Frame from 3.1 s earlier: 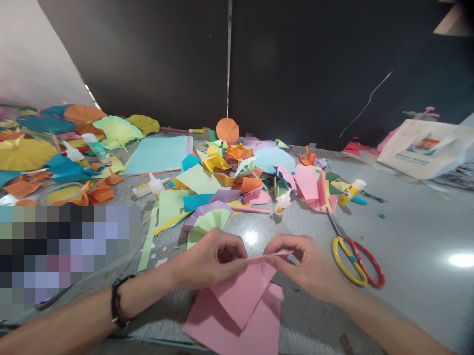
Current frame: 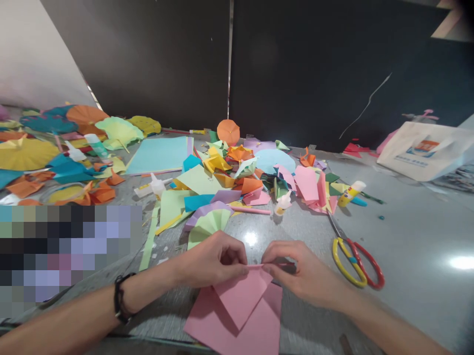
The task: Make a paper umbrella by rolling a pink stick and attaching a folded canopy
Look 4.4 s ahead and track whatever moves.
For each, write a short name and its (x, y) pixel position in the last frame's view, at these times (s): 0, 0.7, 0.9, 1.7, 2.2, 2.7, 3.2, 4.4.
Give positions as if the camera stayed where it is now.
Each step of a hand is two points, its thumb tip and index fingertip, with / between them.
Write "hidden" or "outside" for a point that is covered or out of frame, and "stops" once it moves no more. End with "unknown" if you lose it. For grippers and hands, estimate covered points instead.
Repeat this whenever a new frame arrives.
pink paper rolled into a stick: (244, 284) (245, 280) (245, 282) (247, 280) (248, 282) (248, 280) (248, 278) (251, 247)
left hand: (245, 273)/(241, 279) (248, 270)/(239, 278) (248, 275)/(240, 280) (250, 274)/(241, 277) (247, 275)/(240, 279) (247, 276)/(239, 279) (248, 274)/(239, 278) (242, 247)/(238, 259)
right hand: (265, 266)/(266, 279) (263, 264)/(263, 275) (263, 268)/(262, 279) (262, 262)/(259, 272) (261, 267)/(260, 281) (262, 265)/(259, 279) (262, 268)/(259, 279) (297, 219)/(291, 218)

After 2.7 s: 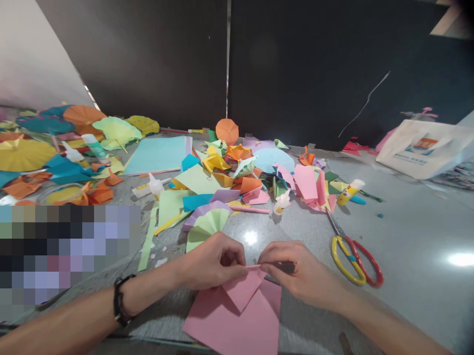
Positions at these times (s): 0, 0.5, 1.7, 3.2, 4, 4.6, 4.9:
pink paper rolled into a stick: (247, 279) (247, 277) (249, 247) (249, 256) (248, 260) (248, 267) (248, 264)
left hand: (246, 276)/(238, 278) (247, 273)/(238, 278) (241, 246)/(237, 258) (244, 257)/(236, 265) (250, 261)/(237, 263) (244, 272)/(237, 276) (247, 270)/(237, 272)
right hand: (261, 265)/(258, 279) (261, 268)/(258, 279) (296, 218)/(290, 217) (271, 238)/(271, 251) (268, 249)/(265, 249) (267, 255)/(267, 259) (267, 255)/(267, 266)

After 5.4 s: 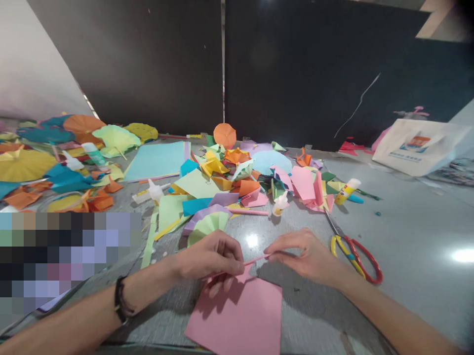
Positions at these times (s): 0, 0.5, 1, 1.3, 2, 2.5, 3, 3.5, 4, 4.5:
pink paper rolled into a stick: (248, 265) (248, 264) (249, 262) (249, 260) (249, 263) (249, 263) (246, 246) stops
white glue bottle with yellow label: (280, 204) (280, 204) (280, 204) (280, 204) (280, 204) (280, 204) (278, 205) (308, 210) (292, 225) (291, 229)
left hand: (247, 273)/(239, 277) (250, 271)/(241, 277) (253, 269)/(242, 277) (251, 266)/(242, 273) (253, 272)/(243, 277) (250, 270)/(245, 272) (250, 250)/(243, 254) stops
right hand: (266, 257)/(261, 258) (268, 254)/(265, 259) (267, 254)/(266, 263) (271, 251)/(264, 256) (268, 254)/(262, 256) (271, 246)/(266, 242) (276, 212)/(280, 209) (323, 205)/(314, 205) (281, 222)/(292, 226) (282, 226)/(286, 227)

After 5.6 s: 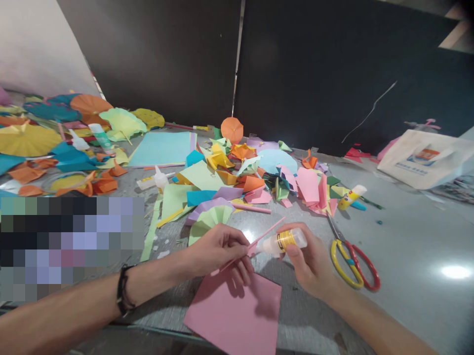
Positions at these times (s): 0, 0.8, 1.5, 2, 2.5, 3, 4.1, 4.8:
pink paper rolled into a stick: (251, 248) (253, 253) (254, 255) (254, 257) (251, 242) (251, 242) (253, 255) (253, 254)
white glue bottle with yellow label: (283, 241) (279, 240) (280, 239) (280, 240) (297, 238) (288, 238) (286, 246) (288, 243)
left hand: (261, 250)/(251, 260) (261, 254)/(253, 265) (261, 257)/(255, 268) (259, 259)/(255, 268) (256, 245)/(250, 254) (258, 246)/(249, 255) (263, 257)/(255, 267) (262, 254)/(257, 266)
right hand: (286, 242)/(277, 238) (280, 235)/(281, 248) (283, 229)/(287, 247) (285, 228)/(289, 246) (293, 235)/(289, 237) (272, 231)/(297, 246) (282, 236)/(296, 264) (283, 232)/(294, 258)

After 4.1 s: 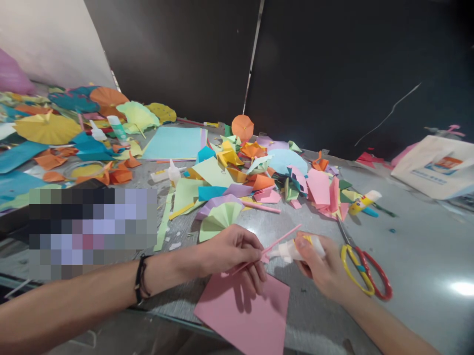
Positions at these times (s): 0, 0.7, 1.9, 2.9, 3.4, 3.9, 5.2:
pink paper rolled into a stick: (264, 253) (265, 252) (262, 242) (267, 260) (267, 259) (266, 258) (266, 248)
white glue bottle with yellow label: (298, 248) (301, 244) (303, 238) (299, 247) (299, 249) (299, 251) (329, 207)
left hand: (276, 257)/(266, 265) (276, 253)/(267, 264) (271, 245)/(258, 251) (276, 267)/(268, 272) (274, 268)/(266, 273) (277, 263)/(266, 270) (273, 253)/(262, 259)
right hand: (295, 236)/(306, 266) (296, 232)/(306, 260) (286, 233)/(308, 253) (290, 235)/(297, 260) (290, 237)/(299, 263) (290, 241)/(301, 264) (333, 203)/(326, 203)

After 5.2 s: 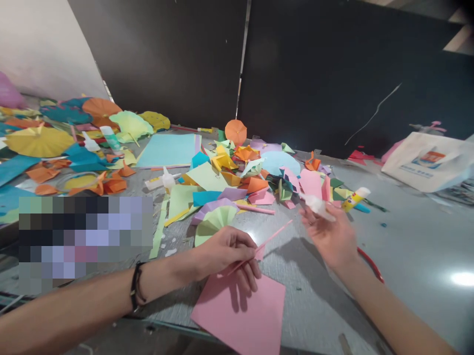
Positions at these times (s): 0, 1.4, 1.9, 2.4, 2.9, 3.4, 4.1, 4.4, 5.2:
pink paper rolled into a stick: (260, 248) (259, 255) (259, 262) stops
white glue bottle with yellow label: (317, 206) (297, 214) stops
left hand: (266, 253)/(257, 260) (270, 259)/(257, 264) (262, 268)/(256, 275) (257, 272)/(257, 279) stops
right hand: (322, 202)/(316, 202) (274, 248)/(261, 243) (274, 251)/(266, 258) (277, 254)/(265, 263) (276, 256)/(265, 262) (277, 257)/(265, 263) (277, 254)/(267, 259) stops

